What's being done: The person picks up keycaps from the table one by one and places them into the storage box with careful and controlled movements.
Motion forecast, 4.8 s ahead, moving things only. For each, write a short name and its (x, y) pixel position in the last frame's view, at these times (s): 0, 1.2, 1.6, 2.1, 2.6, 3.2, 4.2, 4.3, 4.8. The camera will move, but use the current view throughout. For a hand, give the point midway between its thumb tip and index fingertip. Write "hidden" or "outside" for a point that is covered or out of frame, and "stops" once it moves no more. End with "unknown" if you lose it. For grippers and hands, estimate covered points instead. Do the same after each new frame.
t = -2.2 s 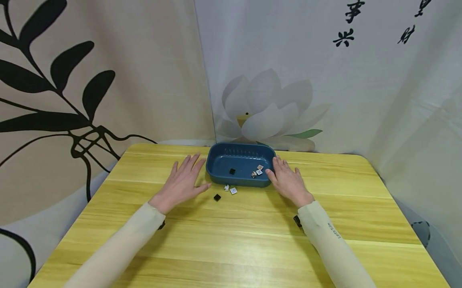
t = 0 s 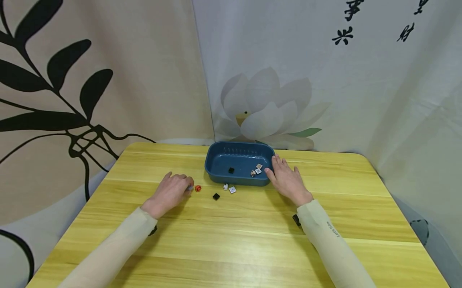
gray keycap: (190, 189) (214, 168) (220, 166) hidden hidden (225, 169) stops
left hand: (186, 190) (211, 169) (217, 165) (221, 164) (221, 164) (212, 157) (199, 179) (198, 181) (198, 190)

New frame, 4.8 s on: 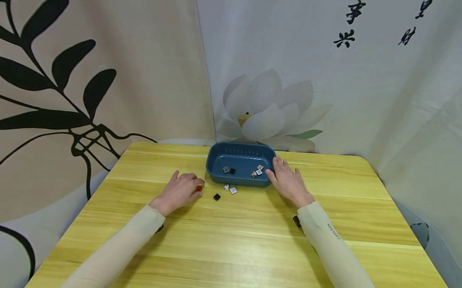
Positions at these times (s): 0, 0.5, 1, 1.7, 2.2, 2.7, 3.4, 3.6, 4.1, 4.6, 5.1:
red keycap: (199, 188) (200, 188) (200, 186) (215, 172) (232, 169) (236, 167) (241, 167) stops
left hand: (199, 190) (197, 192) (197, 186) (211, 174) (227, 170) (233, 168) (239, 168) (239, 168) (238, 165) (229, 170) (221, 183)

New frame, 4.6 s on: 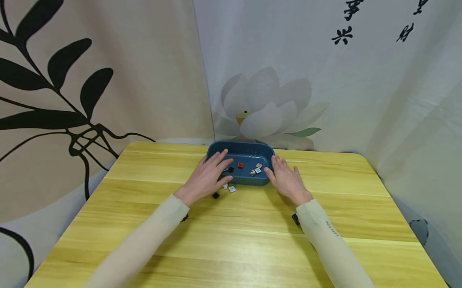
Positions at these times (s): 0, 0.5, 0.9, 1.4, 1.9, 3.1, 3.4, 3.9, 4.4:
black keycap: (216, 195) (216, 195) (216, 195) hidden hidden (225, 190) hidden hidden hidden
left hand: (228, 169) (220, 182) (218, 196) (220, 206) (212, 200) (222, 191) (225, 183) (232, 172) (234, 168)

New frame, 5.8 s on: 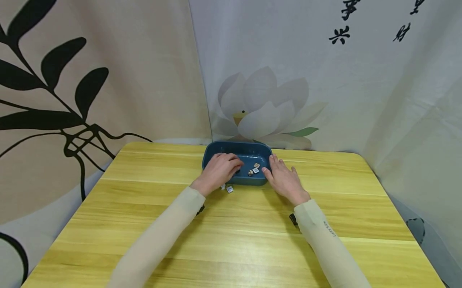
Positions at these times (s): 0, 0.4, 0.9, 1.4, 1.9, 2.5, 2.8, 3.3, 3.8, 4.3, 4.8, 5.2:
white square keycap: (230, 189) (230, 189) hidden hidden hidden hidden hidden (240, 173) (242, 173) stops
left hand: (237, 167) (234, 181) (235, 196) (231, 201) (229, 201) (225, 199) (228, 194) (236, 176) (240, 167) (241, 166) (235, 166) (229, 177)

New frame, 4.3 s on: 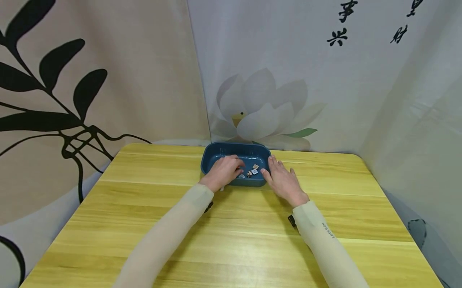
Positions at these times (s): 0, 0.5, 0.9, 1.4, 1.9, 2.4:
left hand: (240, 169) (233, 169) (227, 180) (222, 197) (221, 200) (217, 198)

